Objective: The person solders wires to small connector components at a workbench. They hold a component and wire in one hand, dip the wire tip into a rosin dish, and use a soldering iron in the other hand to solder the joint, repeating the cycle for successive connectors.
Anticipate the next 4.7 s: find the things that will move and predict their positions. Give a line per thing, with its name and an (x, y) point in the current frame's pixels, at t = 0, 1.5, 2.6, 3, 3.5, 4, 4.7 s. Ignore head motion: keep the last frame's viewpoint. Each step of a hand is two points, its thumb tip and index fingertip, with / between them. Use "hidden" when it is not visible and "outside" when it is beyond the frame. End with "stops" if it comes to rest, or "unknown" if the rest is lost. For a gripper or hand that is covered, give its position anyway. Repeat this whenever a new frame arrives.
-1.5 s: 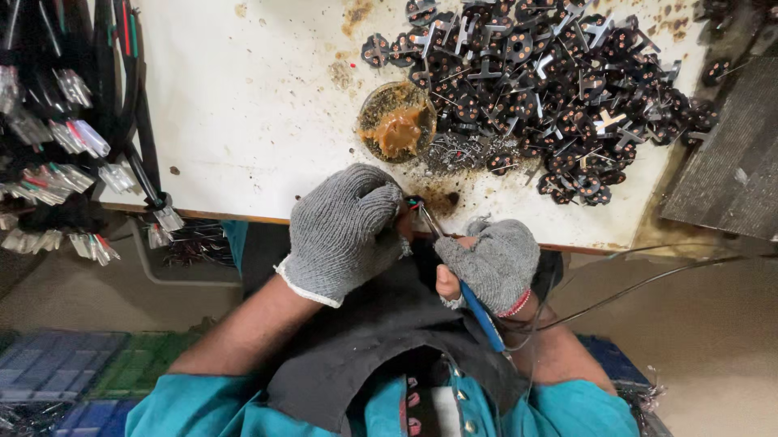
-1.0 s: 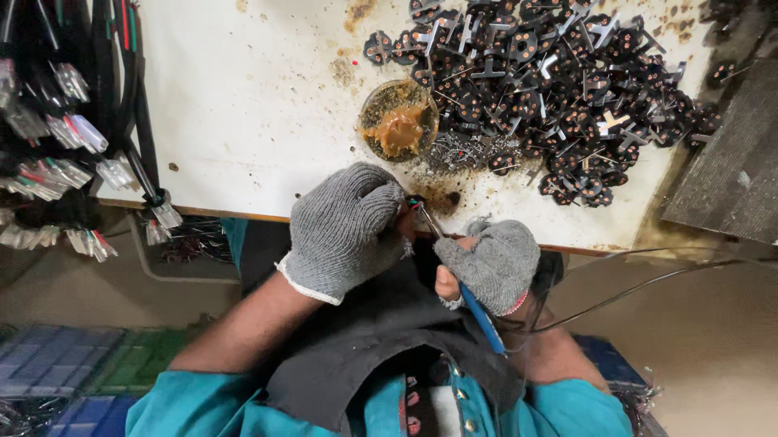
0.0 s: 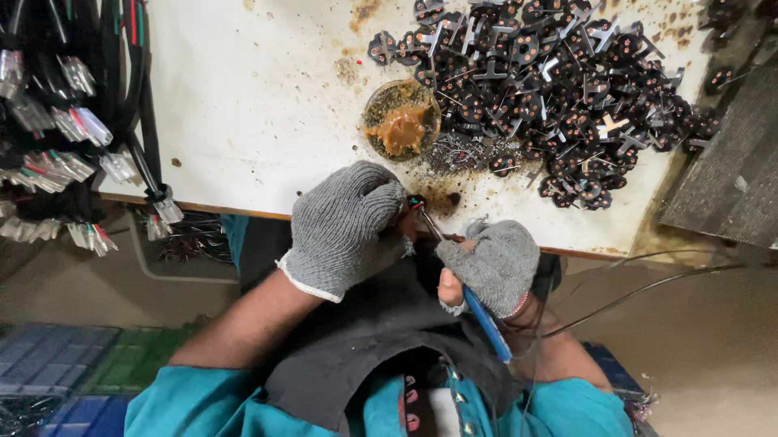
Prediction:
blue-handled soldering iron: (467, 289) (495, 222) (488, 236) (490, 240) (504, 250) (507, 273) (498, 260)
black cable with colored wires: hidden hidden (133, 112) (146, 98) (98, 332) (398, 285) (394, 265)
left hand: (409, 222)/(398, 207) (402, 218)/(394, 206) (485, 252)/(555, 214) (163, 134)/(133, 119) outside/(24, 195) (371, 294)/(381, 266) (413, 267)/(410, 244)
right hand: (450, 269)/(440, 250) (463, 203)/(467, 192) (465, 207)/(458, 189) (441, 215)/(455, 194) (482, 220)/(458, 192) (433, 256)/(437, 252) (429, 243)/(429, 251)

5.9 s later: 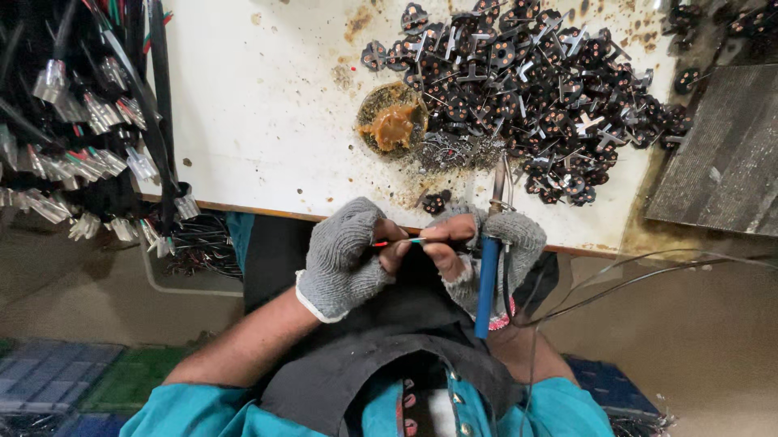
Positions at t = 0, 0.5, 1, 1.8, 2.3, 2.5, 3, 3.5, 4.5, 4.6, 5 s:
blue-handled soldering iron: (491, 245) (488, 245) (494, 238) (470, 247) (477, 279) (474, 280) (468, 286) (466, 289) (467, 282) (467, 281) (473, 271)
small black connector: (435, 203) (435, 203) (435, 203) (420, 209) stops
black cable with colored wires: (383, 244) (387, 243) (320, 151) (381, 231) (408, 222) stops
left hand: (406, 245)/(396, 243) (406, 250)/(394, 243) (359, 155)/(341, 157) (395, 231)/(386, 225) (407, 242)/(397, 219) (407, 241)/(399, 216) (413, 244)/(401, 217) (415, 237)/(400, 215) (416, 233)/(402, 218) stops
right hand: (420, 239)/(428, 228) (425, 235)/(436, 234) (446, 212)/(464, 205) (414, 253)/(447, 230) (450, 289)/(455, 254) (454, 275)/(454, 257) (446, 275)/(441, 258) (446, 274)/(440, 264) (447, 270)/(444, 254) (446, 268)/(444, 253) (448, 260)/(453, 238)

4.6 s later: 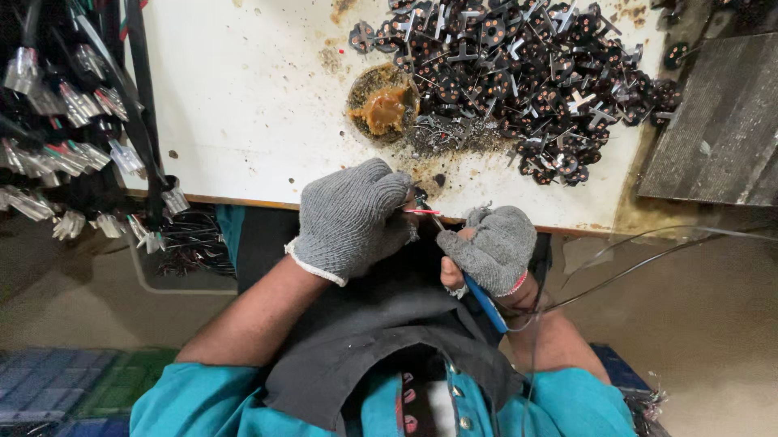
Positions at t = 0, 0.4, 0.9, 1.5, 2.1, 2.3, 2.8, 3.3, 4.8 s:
blue-handled soldering iron: (463, 267) (469, 256) (465, 255) (503, 239) (479, 218) (479, 242) (416, 223) (467, 218) (475, 230)
small black connector: (417, 195) (417, 195) (414, 195) (417, 193) (414, 193) (364, 202) (341, 177) (398, 180) (374, 177)
black cable with colored wires: (405, 210) (404, 210) (406, 210) (404, 207) (394, 209) (353, 238) (336, 215) (390, 217) (380, 221)
left hand: (413, 221)/(400, 204) (410, 217)/(398, 204) (409, 221)/(398, 202) (407, 217)/(401, 200) (395, 242)/(399, 202) (351, 247)/(356, 238) (345, 228)/(335, 222) (391, 227)/(387, 222) (395, 231)/(395, 221)
right hand: (442, 255)/(439, 240) (444, 247)/(449, 225) (443, 249)/(445, 240) (457, 241)/(459, 213) (439, 211)/(438, 199) (430, 228)/(426, 212) (406, 203)/(390, 176) (402, 219)/(412, 218) (416, 213)/(422, 217)

